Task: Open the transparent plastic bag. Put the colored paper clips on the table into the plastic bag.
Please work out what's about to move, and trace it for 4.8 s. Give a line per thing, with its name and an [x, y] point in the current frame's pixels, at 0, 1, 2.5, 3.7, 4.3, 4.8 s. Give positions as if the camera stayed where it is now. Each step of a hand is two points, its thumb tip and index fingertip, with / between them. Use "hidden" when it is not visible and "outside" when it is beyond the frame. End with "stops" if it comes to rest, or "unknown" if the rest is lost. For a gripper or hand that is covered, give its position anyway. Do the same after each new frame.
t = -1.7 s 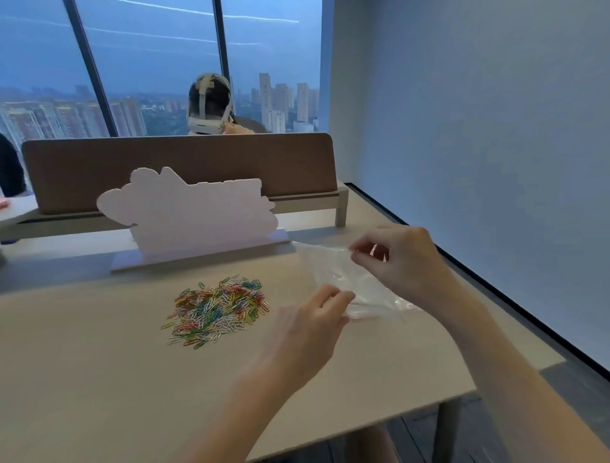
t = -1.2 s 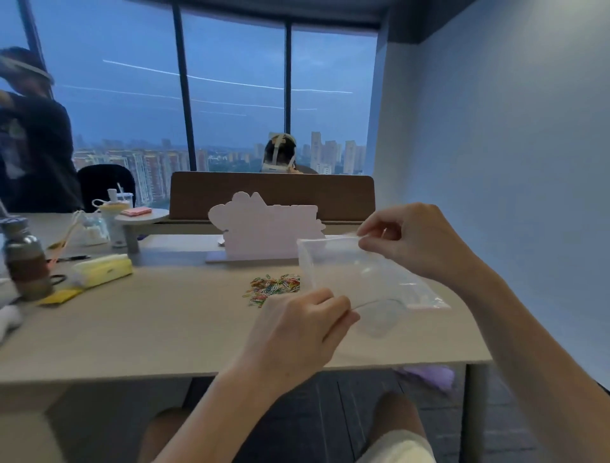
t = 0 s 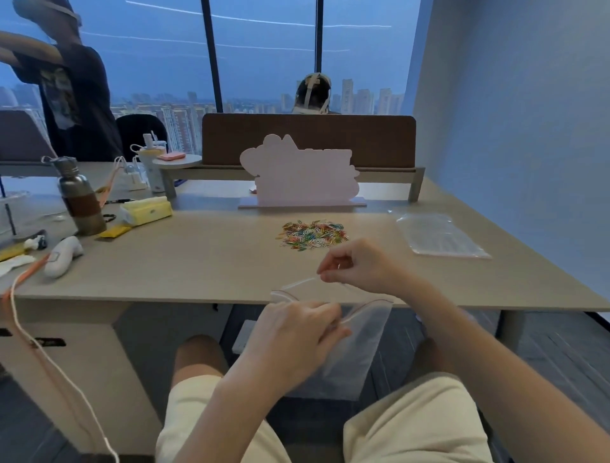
transparent zip plastic bag: [341, 344] [325, 320] [320, 339] [314, 338] [308, 341] [306, 341]
pile of colored paper clips: [313, 235] [307, 234] [301, 253] [295, 248] stops
left hand: [352, 325]/[334, 331] [319, 316]/[309, 326] [316, 312]/[316, 317] [308, 310]/[306, 315] [299, 309]/[296, 315] [296, 310]/[292, 316]
right hand: [322, 277]/[319, 274] [322, 222]/[334, 221] [319, 275]/[309, 275] [300, 261]/[294, 261] [294, 265]/[286, 264] [285, 269]/[276, 268]

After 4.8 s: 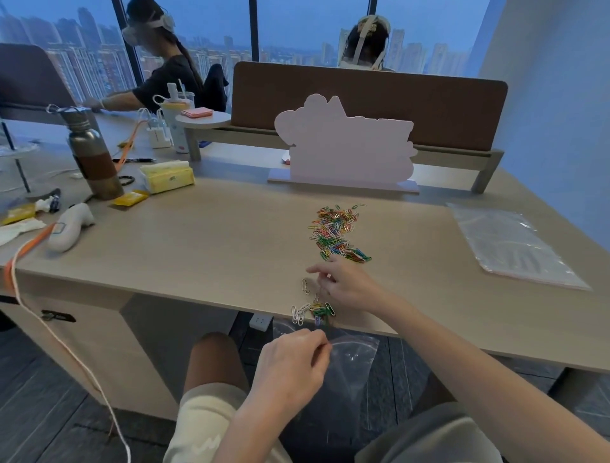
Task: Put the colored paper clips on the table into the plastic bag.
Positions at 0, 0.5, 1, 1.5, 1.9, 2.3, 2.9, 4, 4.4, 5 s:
transparent zip plastic bag: [341, 387] [337, 383] [336, 384] [338, 379] [336, 379] [333, 382] [336, 384] [326, 381] [328, 381] [317, 379]
pile of colored paper clips: [334, 244] [335, 241] [336, 238] [335, 236] [320, 234] [318, 271] [313, 271] [309, 263] [310, 262] [307, 253]
left hand: [331, 342]/[326, 348] [329, 342]/[328, 346] [328, 344]/[325, 348] [331, 342]/[329, 347] [329, 341]/[327, 346] [326, 342]/[323, 346] [329, 340]/[325, 345] [321, 339]/[315, 344] [321, 339]/[317, 345] [309, 335]/[304, 340]
right hand: [319, 277]/[307, 272] [322, 298]/[307, 301] [322, 300]/[305, 304] [344, 239]/[354, 230] [322, 254]/[316, 248] [337, 261]/[323, 260] [341, 297]/[332, 305] [333, 305]/[320, 308] [341, 273]/[327, 267] [321, 311]/[304, 313]

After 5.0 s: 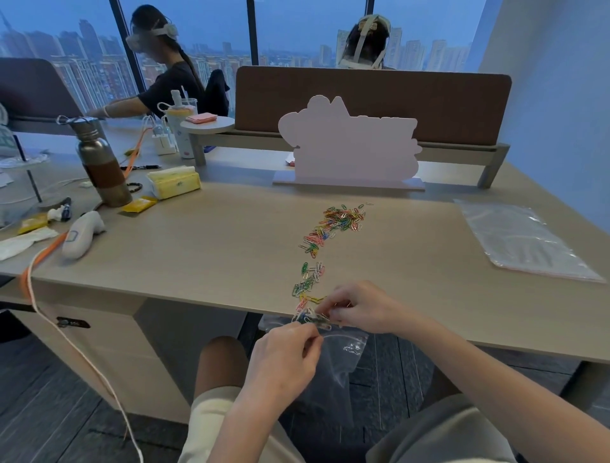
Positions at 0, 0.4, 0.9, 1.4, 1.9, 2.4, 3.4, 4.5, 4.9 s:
transparent zip plastic bag: [332, 378] [329, 375] [325, 375] [323, 375] [328, 373] [329, 374] [322, 371] [329, 366] [331, 352]
pile of colored paper clips: [317, 253] [321, 243] [318, 244] [324, 234] [331, 231] [331, 231] [331, 226] [333, 225] [329, 228]
left hand: [322, 335]/[317, 340] [322, 335]/[319, 341] [316, 333]/[311, 340] [315, 333]/[311, 341] [319, 332]/[315, 337] [320, 332]/[313, 338] [312, 331]/[305, 338] [324, 333]/[316, 340] [322, 339]/[312, 344]
right hand: [333, 310]/[316, 313] [327, 261]/[322, 260] [312, 267]/[304, 262] [305, 285]/[288, 284] [331, 265]/[320, 278] [331, 274]/[324, 293] [303, 284]/[295, 295] [360, 225]/[370, 220] [348, 206]/[351, 207]

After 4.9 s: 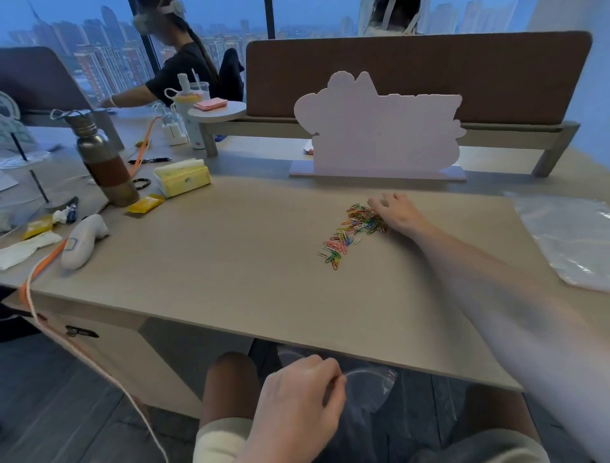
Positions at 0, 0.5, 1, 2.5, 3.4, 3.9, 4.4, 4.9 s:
transparent zip plastic bag: [357, 403] [349, 398] [355, 401] [352, 416] [339, 422] [337, 424] [329, 422] [334, 425]
pile of colored paper clips: [353, 229] [340, 243] [331, 268] [333, 302] [324, 305] [323, 303] [316, 305] [317, 308]
left hand: [345, 384]/[333, 389] [342, 370]/[332, 377] [349, 372]/[338, 375] [349, 366]/[344, 370] [339, 370]/[335, 372] [337, 372]/[330, 379] [331, 368]/[324, 371] [338, 372]/[333, 375]
right hand: [376, 205]/[379, 205] [339, 221]/[335, 224] [321, 256]/[311, 254] [364, 318]/[350, 321] [352, 316]/[335, 314] [369, 297]/[348, 298] [341, 317]/[321, 318] [358, 321]/[346, 326]

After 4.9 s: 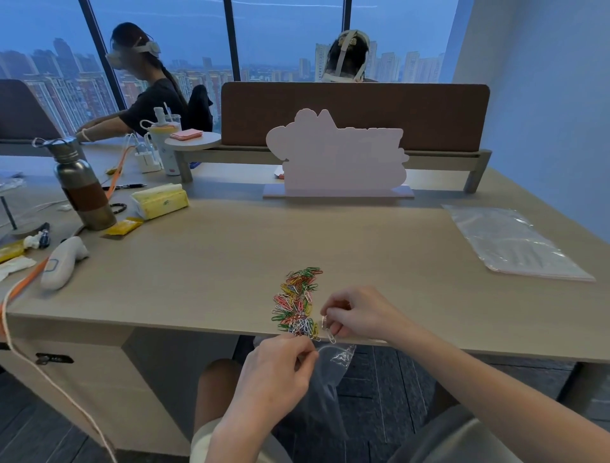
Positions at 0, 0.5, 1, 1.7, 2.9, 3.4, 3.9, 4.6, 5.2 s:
transparent zip plastic bag: [319, 393] [321, 394] [318, 395] [308, 393] [306, 391] [302, 393] [300, 390] [290, 392] [293, 386]
pile of colored paper clips: [297, 304] [297, 304] [295, 302] [290, 308] [285, 306] [282, 315] [273, 315] [275, 317] [273, 322]
left hand: [320, 348]/[315, 353] [321, 351]/[318, 354] [318, 351]/[312, 357] [309, 348]/[303, 355] [304, 348]/[302, 349] [300, 347]/[298, 350] [298, 347]/[295, 351] [286, 349]/[285, 357] [289, 345]/[289, 350]
right hand: [334, 310]/[324, 316] [329, 307]/[315, 307] [332, 276]/[319, 275] [316, 301]/[301, 304] [305, 273]/[294, 269] [304, 302]/[290, 305] [304, 320]/[290, 327] [287, 288]/[274, 290] [283, 301]/[269, 304]

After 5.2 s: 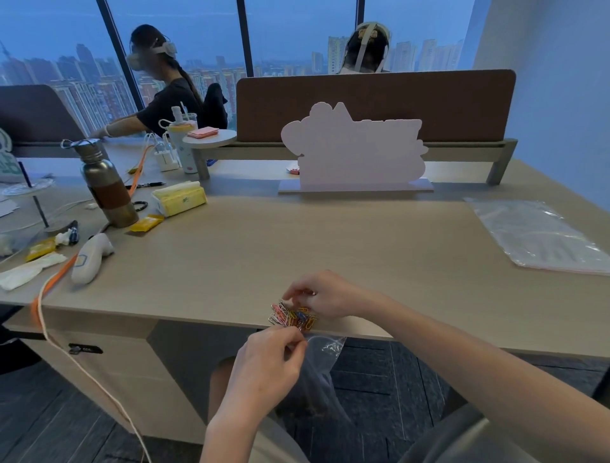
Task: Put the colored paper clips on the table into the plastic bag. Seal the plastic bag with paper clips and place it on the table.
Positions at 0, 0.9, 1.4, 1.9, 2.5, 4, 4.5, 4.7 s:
transparent zip plastic bag: [313, 380] [309, 381] [315, 383] [321, 383] [316, 383] outside [418, 365] [397, 273]
pile of colored paper clips: [292, 317] [304, 326] [307, 321] [295, 323] [317, 412] outside outside [386, 368]
left hand: [308, 340]/[308, 344] [304, 343]/[303, 349] [312, 341]/[311, 345] [319, 343]/[316, 345] [313, 343]/[310, 348] [328, 371]/[339, 392] [358, 256]/[369, 203] [348, 157]/[347, 153]
right hand: [301, 296]/[287, 298] [301, 316]/[282, 328] [325, 301]/[309, 306] [326, 311]/[307, 314] [326, 301]/[294, 299] [442, 375]/[448, 382] [524, 248]/[511, 245] [511, 171]/[494, 166]

